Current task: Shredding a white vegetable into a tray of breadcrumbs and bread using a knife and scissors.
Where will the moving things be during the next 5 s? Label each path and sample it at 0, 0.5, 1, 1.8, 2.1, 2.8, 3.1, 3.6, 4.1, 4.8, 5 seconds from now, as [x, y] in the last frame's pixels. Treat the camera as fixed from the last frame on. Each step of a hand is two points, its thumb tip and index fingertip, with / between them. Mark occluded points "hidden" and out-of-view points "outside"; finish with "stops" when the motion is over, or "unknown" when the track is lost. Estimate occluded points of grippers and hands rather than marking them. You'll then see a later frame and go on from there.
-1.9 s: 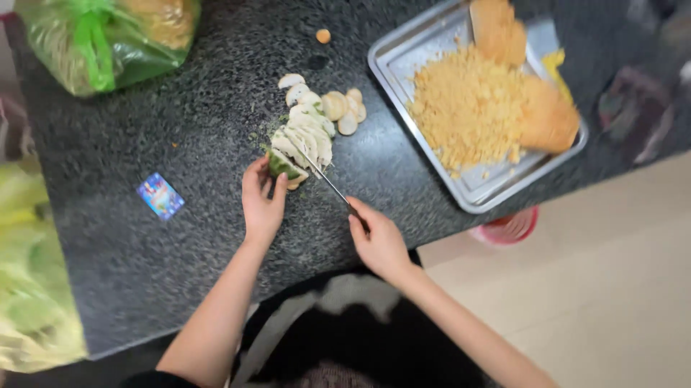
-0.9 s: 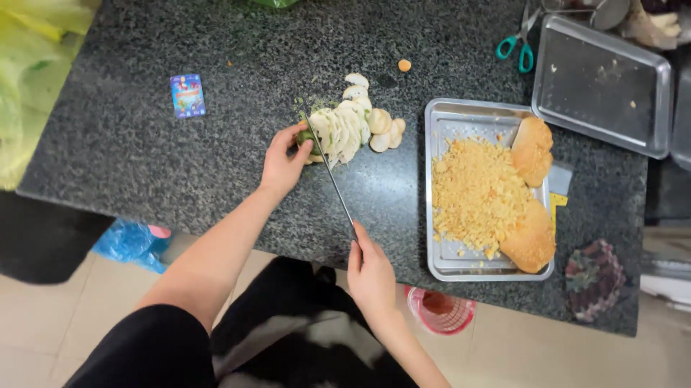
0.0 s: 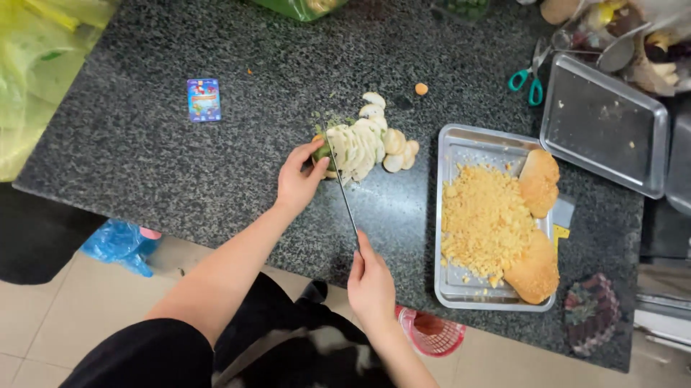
long kitchen knife: [347, 205] [339, 187] [334, 160] [347, 189] [341, 194] [343, 192] [344, 183] [339, 165] [342, 174] [349, 204] [356, 225]
right hand: [358, 259]/[359, 234] [348, 234]/[351, 211] [344, 208]/[346, 187] [355, 246]/[359, 224] [352, 252]/[355, 229] [354, 244]/[356, 220] [352, 228]/[354, 205] [347, 211]/[349, 190] [349, 214]/[351, 195] [355, 246]/[357, 225] [368, 281]/[369, 260]

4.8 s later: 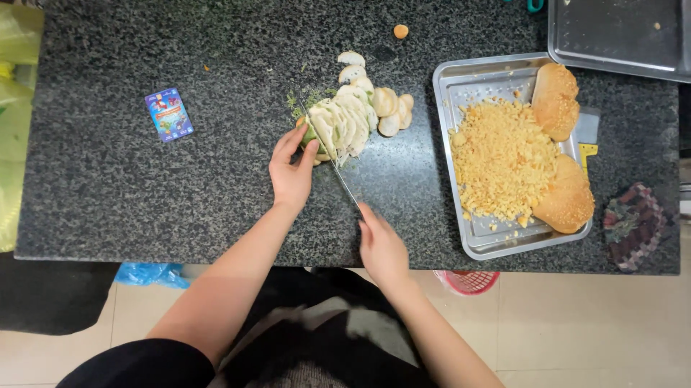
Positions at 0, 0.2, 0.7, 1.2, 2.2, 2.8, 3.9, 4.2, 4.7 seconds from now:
long kitchen knife: [344, 183] [357, 202] [359, 185] [370, 200] [382, 214] [355, 193] [350, 196] [339, 176] [348, 190]
left hand: [314, 142]/[304, 124] [315, 141]/[305, 124] [306, 145]/[284, 118] [317, 142]/[301, 119] [307, 141]/[297, 122] [318, 142]/[306, 126] stops
right hand: [361, 225]/[358, 202] [382, 257]/[379, 235] [375, 235]/[374, 215] [396, 254]/[393, 235] [408, 269]/[407, 247] [375, 244]/[373, 224] [373, 248]/[369, 225] [357, 220]/[354, 196] [368, 242]/[367, 219]

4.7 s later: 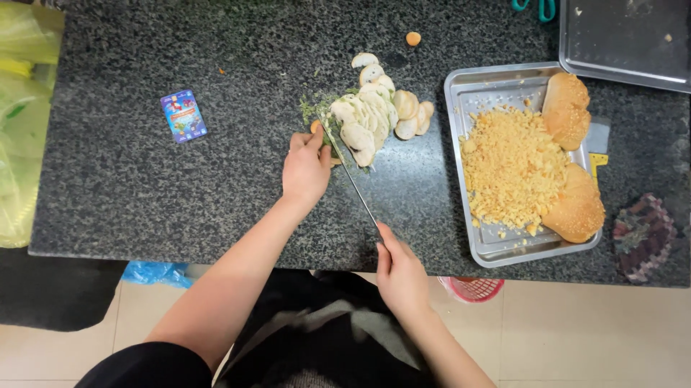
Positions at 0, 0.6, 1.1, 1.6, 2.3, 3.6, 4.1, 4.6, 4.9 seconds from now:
long kitchen knife: [361, 196] [354, 187] [353, 187] [356, 196] [360, 192] [362, 196] [345, 172] [351, 180] [350, 189]
right hand: [380, 248]/[378, 225] [374, 235]/[374, 212] [368, 231]/[369, 208] [380, 248]/[376, 225] [381, 242]/[379, 222] [384, 250]/[380, 226] [363, 216]/[360, 194] [369, 228]/[367, 207] [369, 235]/[365, 213]

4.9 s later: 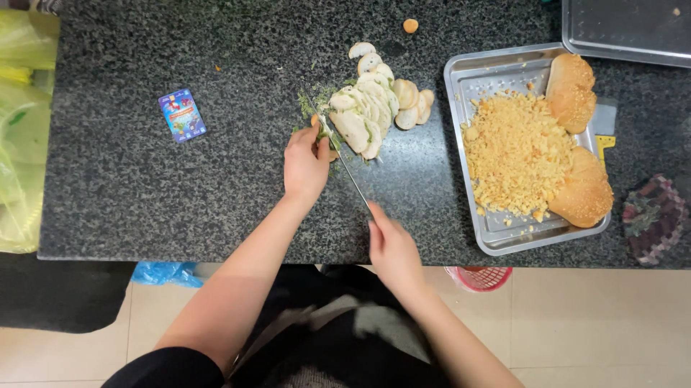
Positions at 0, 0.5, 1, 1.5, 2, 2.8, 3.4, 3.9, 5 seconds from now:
long kitchen knife: [352, 180] [350, 173] [350, 173] [379, 202] [375, 198] [376, 196] [368, 188] [355, 175] [354, 176]
left hand: [323, 140]/[316, 124] [326, 141]/[318, 125] [328, 141]/[319, 126] [326, 138]/[315, 126] [331, 142]/[315, 128] [330, 143]/[319, 127] [332, 145]/[322, 129] [324, 147]/[319, 127] [332, 155]/[319, 132]
right hand: [373, 227]/[368, 204] [366, 218]/[365, 197] [367, 211]/[365, 191] [409, 256]/[405, 236] [401, 249]/[396, 229] [400, 243]/[394, 223] [394, 237]/[389, 215] [374, 215]/[369, 191] [376, 221]/[374, 199]

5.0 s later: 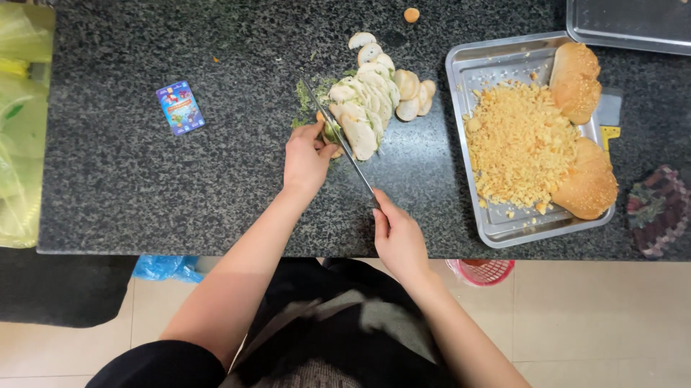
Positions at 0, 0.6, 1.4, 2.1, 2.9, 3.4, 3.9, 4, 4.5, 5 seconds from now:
long kitchen knife: [355, 167] [361, 174] [350, 162] [362, 182] [369, 189] [379, 197] [375, 186] [374, 188] [380, 196] [376, 191]
green-skinned white food chunk: [328, 133] [330, 132] [329, 131] [327, 128] [317, 122] [312, 118] [324, 130] stops
left hand: [333, 147]/[320, 124] [334, 148]/[323, 129] [332, 144]/[321, 128] [332, 144]/[319, 126] [324, 135]/[310, 124] [315, 128]/[301, 121] [325, 145]/[316, 128] stops
right hand: [378, 213]/[376, 190] [384, 226]/[380, 203] [364, 198]/[362, 177] [383, 226]/[379, 206] [396, 238]/[391, 220] [409, 248]/[405, 228] [398, 238]/[394, 216] [398, 240]/[395, 220] [402, 247]/[398, 223] [401, 239]/[396, 216]

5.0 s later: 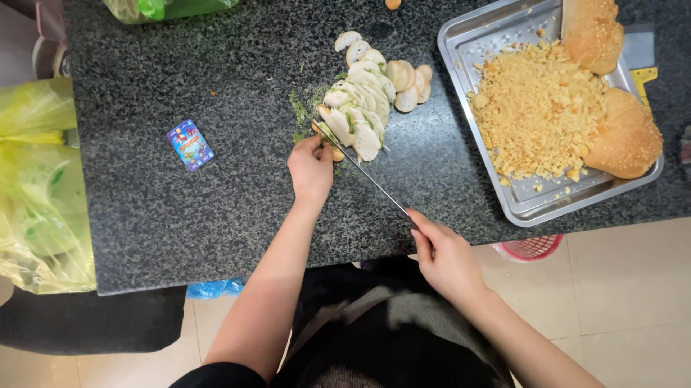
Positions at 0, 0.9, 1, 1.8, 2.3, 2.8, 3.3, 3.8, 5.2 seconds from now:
long kitchen knife: [382, 190] [368, 175] [368, 173] [366, 176] [378, 191] [366, 183] [373, 188] [385, 193] [382, 196]
right hand: [416, 236]/[408, 212] [403, 218]/[392, 198] [402, 220]/[394, 198] [398, 217]/[389, 197] [410, 237]/[403, 215] [394, 225]/[387, 205] [403, 230]/[396, 210] [418, 238]/[412, 220] [412, 244]/[406, 222]

